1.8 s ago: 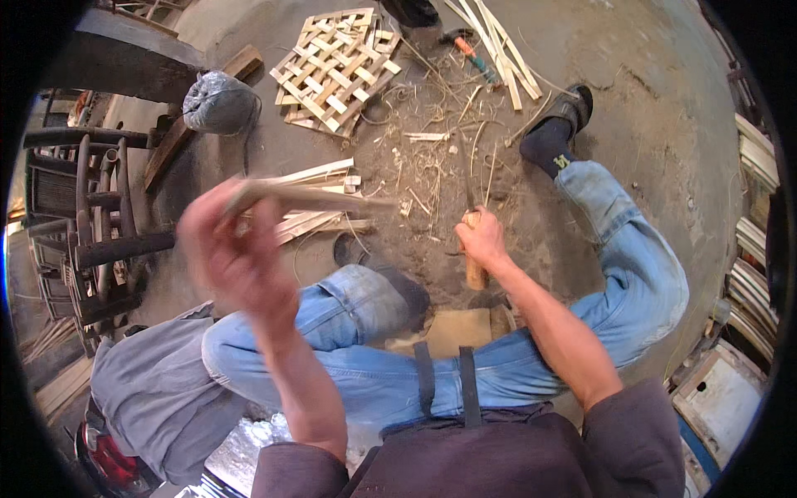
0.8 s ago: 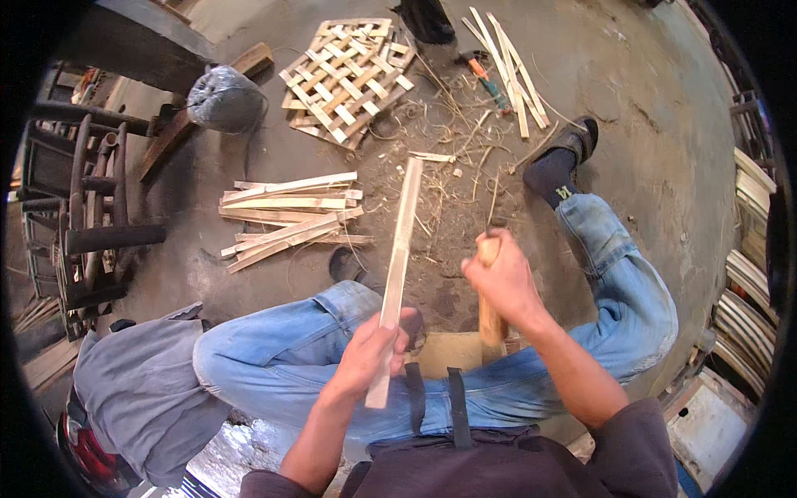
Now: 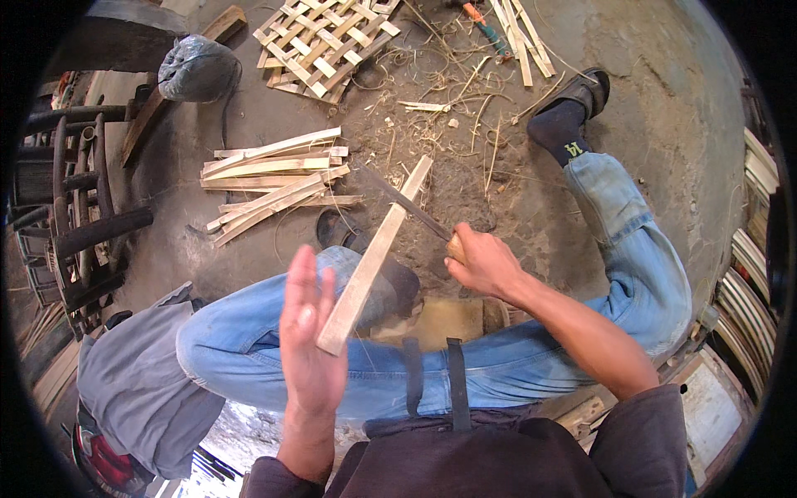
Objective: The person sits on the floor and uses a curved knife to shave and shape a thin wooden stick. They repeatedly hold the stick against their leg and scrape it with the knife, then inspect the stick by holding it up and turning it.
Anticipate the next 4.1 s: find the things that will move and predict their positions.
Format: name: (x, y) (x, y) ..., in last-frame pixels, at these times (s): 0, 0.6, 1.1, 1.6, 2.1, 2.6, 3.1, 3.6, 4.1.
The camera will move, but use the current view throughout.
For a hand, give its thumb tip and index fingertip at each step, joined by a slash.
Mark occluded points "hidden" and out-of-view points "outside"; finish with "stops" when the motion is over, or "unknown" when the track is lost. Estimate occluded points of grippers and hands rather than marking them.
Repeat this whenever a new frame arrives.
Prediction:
flat bamboo strip: (377, 249) (371, 210) (404, 205) (368, 212) (392, 207) (401, 221) (393, 240) (373, 289) (377, 316)
curved knife with wooden handle: (426, 220) (420, 205) (431, 210) (373, 257) (431, 210) (450, 200) (439, 176) (412, 249) (395, 299)
left hand: (294, 308)/(303, 258) (206, 331)/(256, 226) (270, 397)/(305, 281) (191, 317)/(234, 258) (215, 346)/(260, 273) (268, 383)/(300, 320) (343, 321)/(352, 303) (355, 341)/(369, 337) (375, 364)/(388, 353)
right hand: (452, 264)/(461, 240) (428, 246)/(433, 231) (448, 257)/(448, 239) (417, 281)/(420, 266) (452, 244)/(455, 222) (446, 228)/(454, 221) (391, 228)/(407, 213) (470, 253)/(471, 239) (460, 308)/(459, 293)

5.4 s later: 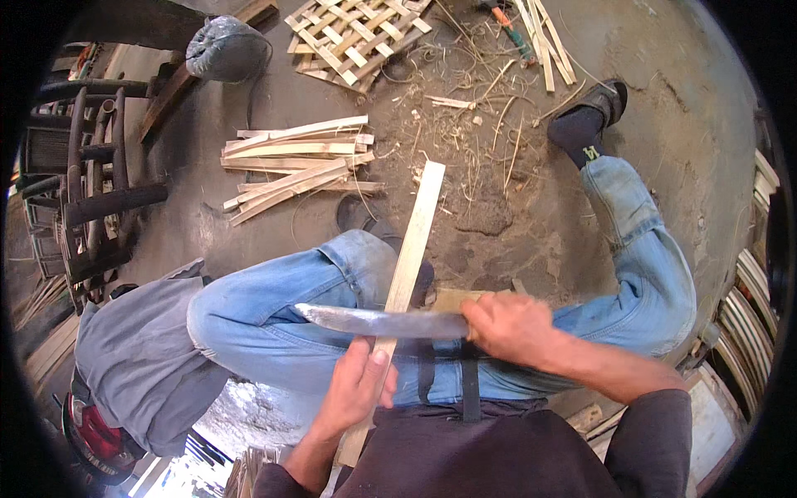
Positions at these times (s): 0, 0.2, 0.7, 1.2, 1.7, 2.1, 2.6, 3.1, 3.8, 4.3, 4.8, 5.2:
flat bamboo strip: (396, 309) (400, 316) (388, 306) (400, 314) (410, 321) (397, 319) (399, 318) (394, 318) (392, 336) (390, 335) (401, 330) (404, 336)
curved knife with wooden handle: (430, 325) (477, 193) (425, 339) (440, 283) (519, 176) (422, 345) (463, 241) (464, 224) (454, 246) (426, 343) (450, 260) (445, 276)
left hand: (379, 350)/(389, 349) (378, 352)/(392, 358) (370, 340)/(384, 356) (382, 355)/(395, 369) (384, 368)/(402, 367) (377, 375)/(391, 362) (379, 374)/(399, 362) (381, 375)/(391, 360) (387, 372)/(394, 368) (380, 370)/(393, 374) (392, 374)/(403, 380) (397, 371)/(405, 378)
right hand: (479, 316)/(472, 299) (499, 251)/(500, 239) (477, 349)/(476, 330) (495, 310)/(496, 294) (520, 224)/(526, 204) (480, 328)/(483, 318) (503, 273)/(506, 257) (500, 265)/(508, 251) (497, 276)/(502, 262) (477, 331)/(480, 317) (492, 287)/(497, 274) (496, 282)/(504, 272)

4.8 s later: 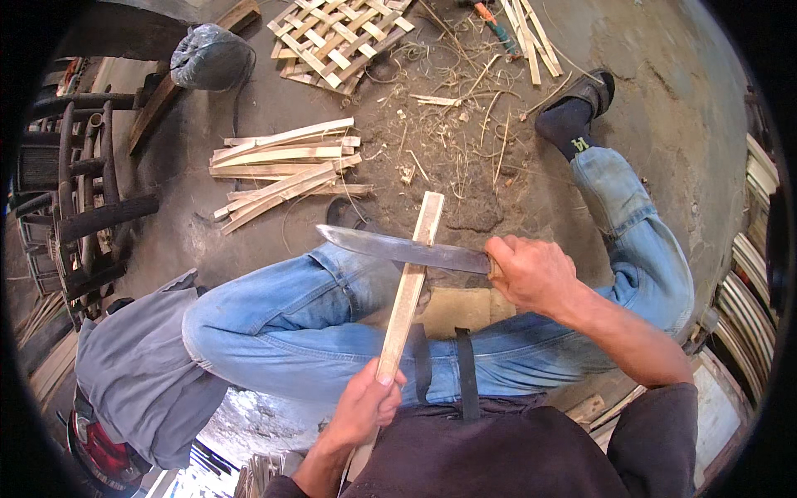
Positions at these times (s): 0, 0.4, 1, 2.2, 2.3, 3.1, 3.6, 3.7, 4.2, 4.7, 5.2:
flat bamboo strip: (398, 330) (402, 335) (408, 332) (376, 328) (377, 334) (377, 330) (377, 343) (375, 335) (370, 332) (334, 269) (345, 80)
curved knife with wooden handle: (446, 258) (442, 274) (459, 231) (438, 283) (436, 297) (434, 270) (404, 335) (410, 335) (444, 254) (538, 166) (509, 167)
left hand: (391, 374)/(402, 380) (396, 371)/(404, 378) (397, 370)/(405, 378) (381, 383)/(376, 362) (381, 385)/(374, 361) (370, 373)/(379, 364) (376, 374)/(377, 340) (368, 375)/(376, 355) (370, 367)/(377, 348) (343, 320)/(356, 296) (371, 84)/(368, 85)
right hand: (490, 284)/(494, 271) (493, 279)/(501, 268) (500, 252)/(507, 240) (493, 270)/(499, 262) (488, 286)/(492, 278) (491, 283)/(495, 274) (460, 333)/(459, 322) (467, 325)/(468, 312) (484, 284)/(490, 272) (530, 180)/(542, 166) (497, 201)/(508, 184)

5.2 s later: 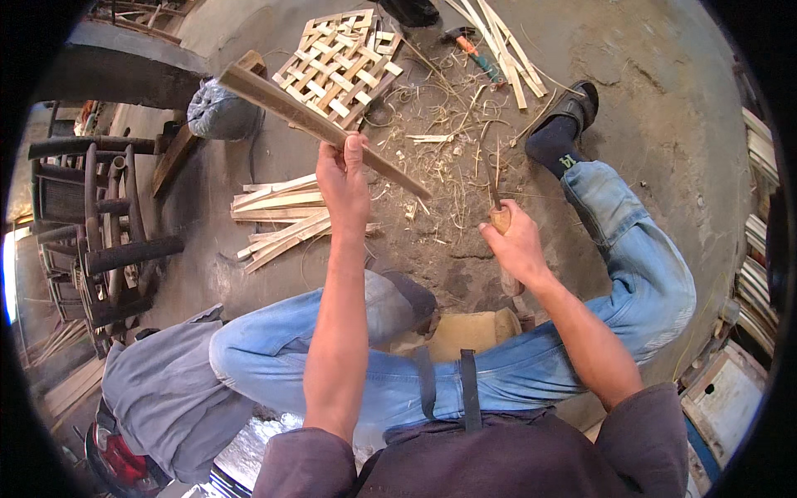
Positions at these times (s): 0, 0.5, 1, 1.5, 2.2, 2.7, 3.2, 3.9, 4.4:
flat bamboo strip: (334, 134) (349, 153) (348, 161) (343, 162) (323, 162) (318, 171) (317, 173) (320, 167) (330, 159)
curved knife with wooden handle: (493, 193) (462, 209) (417, 193) (385, 189) (419, 210) (418, 216) (417, 214) (436, 186) (394, 175)
left hand: (355, 136)/(355, 136) (326, 120)/(325, 112) (265, 166)/(295, 173) (238, 182)/(260, 186) (222, 178)/(242, 171) (221, 189)/(232, 185) (221, 193)/(229, 188) (225, 181)/(237, 179) (233, 169)/(253, 164)
right hand: (484, 227)/(496, 209) (453, 242)/(463, 219) (415, 219)/(418, 200) (403, 220)/(403, 202) (449, 248)/(451, 227) (451, 252)/(453, 230) (451, 249)/(449, 226) (477, 214)/(471, 190) (435, 204)/(440, 188)

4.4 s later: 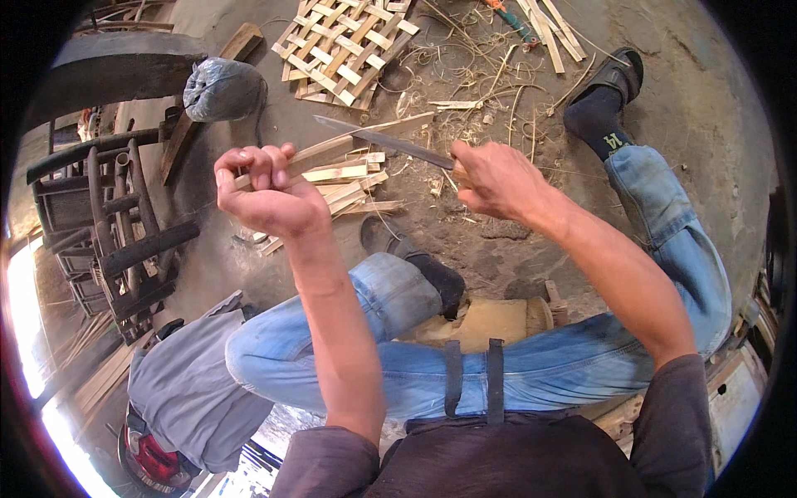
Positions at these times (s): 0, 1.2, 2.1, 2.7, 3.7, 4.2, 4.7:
flat bamboo strip: (336, 144) (313, 179) (280, 293) (291, 277) (363, 176) (375, 169) (342, 184)
curved knife with wooden handle: (417, 152) (389, 186) (409, 200) (435, 198) (406, 186) (433, 161) (452, 157)
left hand: (220, 173)/(243, 164) (163, 235)/(187, 219) (131, 379)/(152, 370) (128, 362)/(152, 354) (230, 241)/(272, 244) (244, 249)/(287, 252) (172, 304)/(213, 316)
right hand: (466, 186)/(471, 167) (434, 216)/(442, 201) (441, 234)/(446, 211) (447, 222)/(455, 200) (435, 221)/(436, 202) (451, 196)/(454, 181) (465, 190)/(471, 172)

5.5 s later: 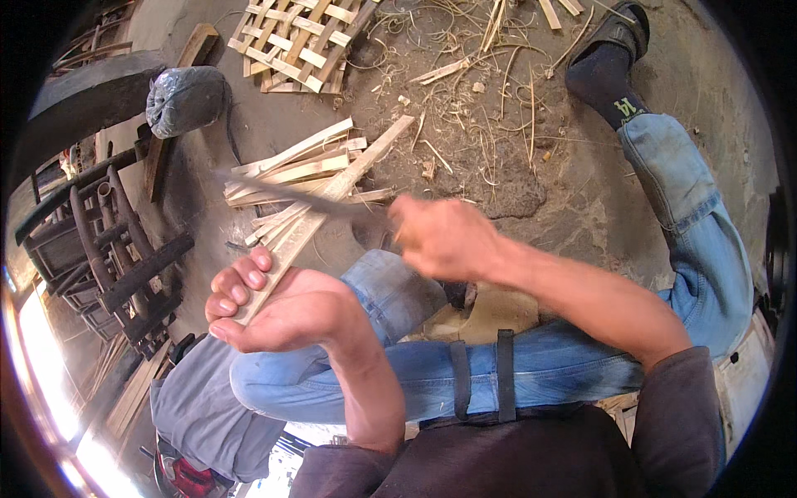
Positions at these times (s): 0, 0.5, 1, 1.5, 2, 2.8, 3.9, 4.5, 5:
flat bamboo strip: (324, 205) (326, 203) (297, 213) (356, 210) (384, 222) (372, 221) (425, 292) (448, 301) (442, 289)
curved knife with wooden handle: (342, 209) (384, 182) (447, 136) (371, 217) (423, 183) (428, 189) (453, 236) (471, 266) (450, 340)
left hand: (209, 328)/(234, 305) (210, 344)/(233, 312) (179, 379)/(203, 360) (250, 341)/(283, 326) (311, 370)/(331, 340) (300, 379)/(323, 348) (438, 349)/(449, 326) (460, 366)/(473, 330) (454, 355)/(467, 351)
right hand: (411, 252)/(405, 225) (431, 222)/(436, 212) (463, 170)/(471, 152) (432, 252)/(425, 219) (456, 231)/(452, 206) (469, 220)/(468, 196) (499, 276)/(507, 255) (522, 287)/(527, 270) (506, 336)/(509, 324)

